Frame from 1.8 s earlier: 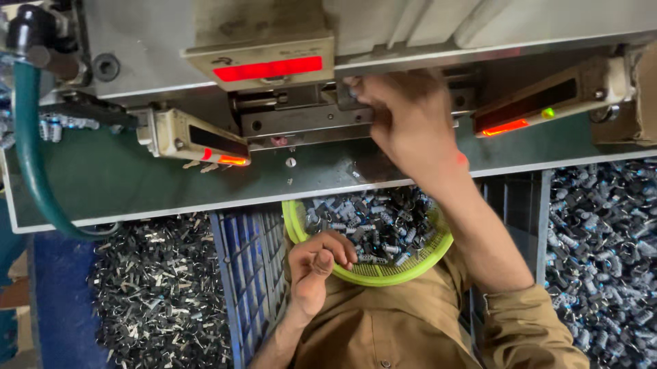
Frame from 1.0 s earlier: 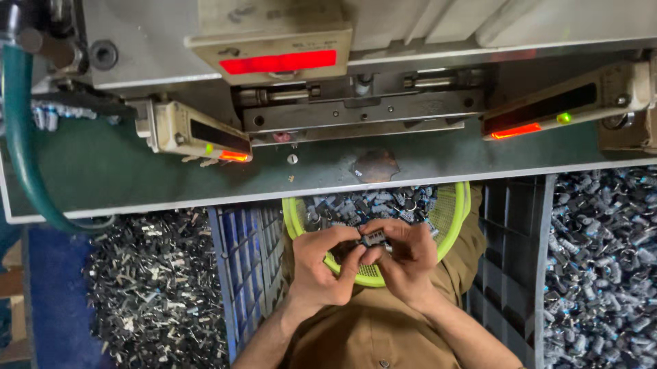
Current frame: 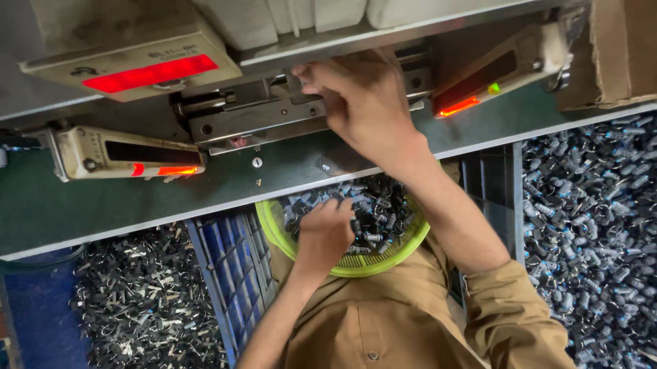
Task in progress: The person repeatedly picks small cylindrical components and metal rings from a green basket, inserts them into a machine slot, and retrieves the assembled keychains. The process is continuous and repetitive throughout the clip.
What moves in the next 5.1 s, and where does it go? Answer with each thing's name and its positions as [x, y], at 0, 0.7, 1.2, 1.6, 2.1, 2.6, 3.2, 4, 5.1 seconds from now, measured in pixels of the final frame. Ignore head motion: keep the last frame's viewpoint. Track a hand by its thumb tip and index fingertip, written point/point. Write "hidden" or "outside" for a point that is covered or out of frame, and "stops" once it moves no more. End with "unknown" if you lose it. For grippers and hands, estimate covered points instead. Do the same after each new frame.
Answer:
grey and blue lock cylinder: hidden [377, 231] [386, 214] [356, 148] [308, 78] [308, 78] hidden hidden hidden
grey and blue lock cylinder: hidden hidden hidden hidden hidden [351, 225] [326, 231] [306, 79] [298, 79]
black-headed keys on a ring: hidden [358, 231] [349, 256] hidden hidden hidden hidden hidden hidden
left hand: [345, 216]/[347, 217] [368, 237]/[364, 219] [366, 248]/[359, 243] [320, 224]/[322, 220] [284, 226]/[296, 218] [345, 229]/[335, 220] [308, 251]/[308, 241] [332, 247]/[325, 229] [334, 241]/[326, 229]
right hand: [333, 89]/[306, 72] [382, 233]/[382, 222] [388, 215]/[397, 207] [358, 151]/[377, 139] [361, 121]/[335, 101] [356, 228]/[354, 216] [324, 235]/[334, 221] [330, 88]/[312, 77] [350, 238]/[352, 229]

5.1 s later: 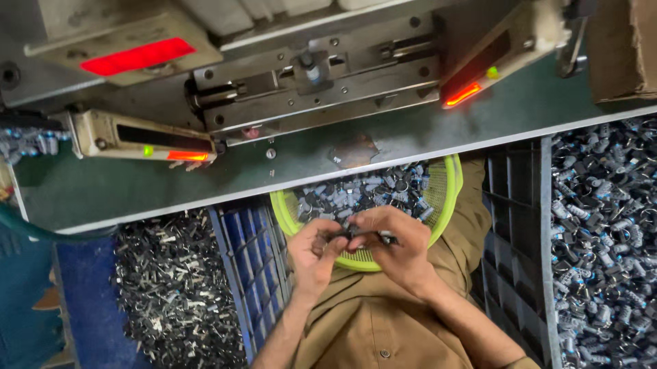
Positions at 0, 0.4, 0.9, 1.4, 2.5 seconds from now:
grey and blue lock cylinder: [355, 230] [381, 206] [309, 61] [314, 66] hidden
black-headed keys on a ring: [337, 235] [337, 252] [313, 261] hidden hidden
left hand: [347, 235]/[340, 222] [344, 251]/[341, 243] [291, 246]/[312, 256] [280, 237]/[300, 249] [335, 230]/[331, 217]
right hand: [362, 233]/[363, 223] [385, 209]/[388, 192] [344, 68]/[326, 55] [338, 205]/[337, 186] [343, 91]/[326, 73]

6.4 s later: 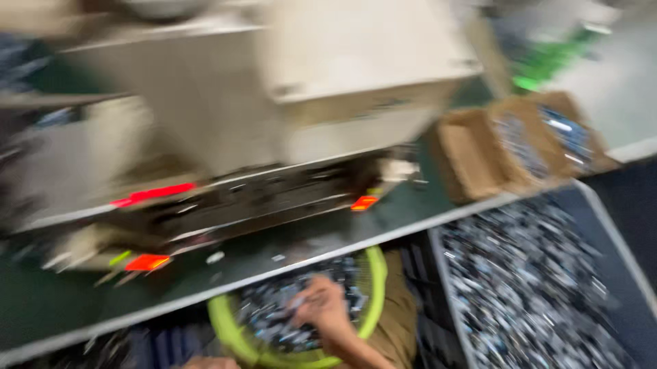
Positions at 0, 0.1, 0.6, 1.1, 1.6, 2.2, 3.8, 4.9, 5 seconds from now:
grey and blue lock cylinder: [298, 304] [296, 295] [256, 184] [259, 186] [259, 186] hidden hidden hidden hidden
left hand: [135, 349]/[194, 368] outside outside outside [241, 368]/[240, 343] [281, 350]/[263, 334] [296, 318]/[307, 319] [269, 319]/[273, 320] [249, 330]/[248, 333]
right hand: [288, 314]/[302, 298] [291, 301]/[309, 283] [275, 190]/[256, 179] [273, 309]/[259, 302] [276, 308]/[271, 302] [298, 325]/[295, 311] [319, 151]/[311, 144] [285, 272]/[278, 272] [286, 276]/[278, 277]

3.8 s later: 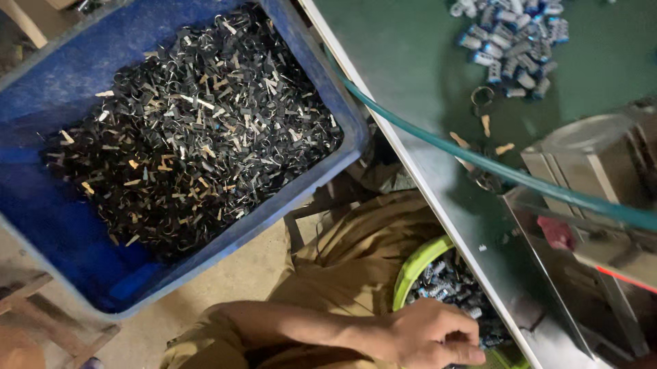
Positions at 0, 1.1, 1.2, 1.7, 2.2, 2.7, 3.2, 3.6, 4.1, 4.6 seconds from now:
grey and blue lock cylinder: hidden hidden hidden [467, 331] [447, 329] [464, 341] [637, 305] [626, 299] [626, 299] hidden
black-headed keys on a ring: hidden hidden hidden [433, 313] [459, 318] hidden hidden hidden hidden hidden
left hand: [476, 361]/[458, 354] [478, 343]/[471, 342] [480, 343]/[471, 337] [451, 324]/[452, 315] [437, 323]/[467, 332] [417, 350]/[450, 325] [424, 320]/[433, 313] [406, 331]/[412, 331] [462, 360]/[473, 346] outside
right hand: [650, 307]/outside [486, 306]/[486, 301] [481, 308]/[482, 303] [459, 331]/[480, 333] [435, 328]/[451, 337] [460, 341]/[478, 344] [641, 319]/outside outside [455, 357]/[475, 365] [455, 363]/[463, 362]

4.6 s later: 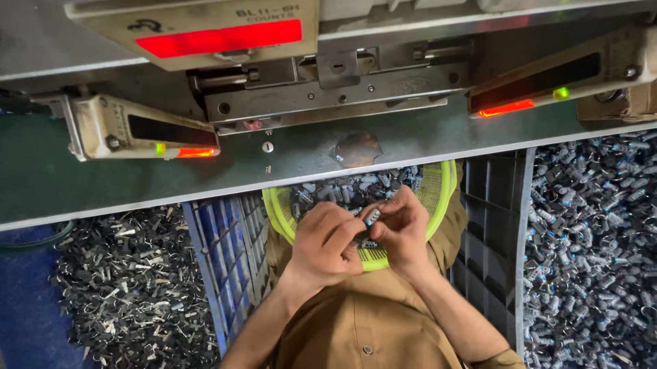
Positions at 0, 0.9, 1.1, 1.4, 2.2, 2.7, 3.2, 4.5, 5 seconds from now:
grey and blue lock cylinder: [373, 216] [338, 63] [338, 63] [338, 63] hidden hidden hidden hidden hidden
grey and blue lock cylinder: hidden hidden hidden [364, 224] [335, 46] [333, 67] [333, 67] hidden hidden
grey and blue lock cylinder: hidden hidden hidden hidden hidden hidden [382, 231] [349, 59] [332, 65]
left hand: [348, 238]/[360, 227] [280, 251]/[311, 260] [317, 249]/[321, 254] [352, 235]/[345, 224] [337, 238]/[333, 229] [382, 220]/[388, 216] [379, 244]/[389, 239] [318, 249]/[322, 239] [346, 239]/[328, 222]
right hand: [375, 223]/[387, 210] [384, 98]/[364, 96] [352, 217]/[349, 199] [367, 227]/[379, 218] [356, 44]/[352, 37] [394, 138]/[374, 118] [382, 234]/[382, 222] [386, 77]/[377, 65] [355, 74]/[333, 60]

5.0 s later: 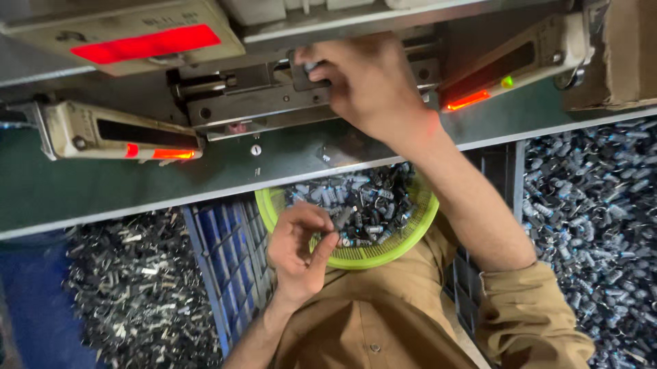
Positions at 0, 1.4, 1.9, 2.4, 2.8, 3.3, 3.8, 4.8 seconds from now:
grey and blue lock cylinder: hidden [342, 219] [306, 232] [343, 212] [367, 197] [308, 41] [308, 67] [308, 67]
black-headed keys on a ring: hidden [321, 230] [286, 240] [300, 249] hidden hidden hidden hidden
left hand: [337, 236]/[318, 220] [319, 235]/[325, 225] [293, 251]/[280, 235] [318, 248]/[286, 260] [242, 311]/[261, 287] [315, 196]/[313, 187] [329, 204]/[325, 197] [345, 301]/[326, 279]
right hand: [334, 74]/[310, 60] [348, 221]/[361, 209] [325, 224]/[327, 208] [343, 213]/[360, 205] [365, 202]/[372, 186] [327, 49]/[326, 39] [353, 182]/[344, 165] [381, 208]/[376, 200]

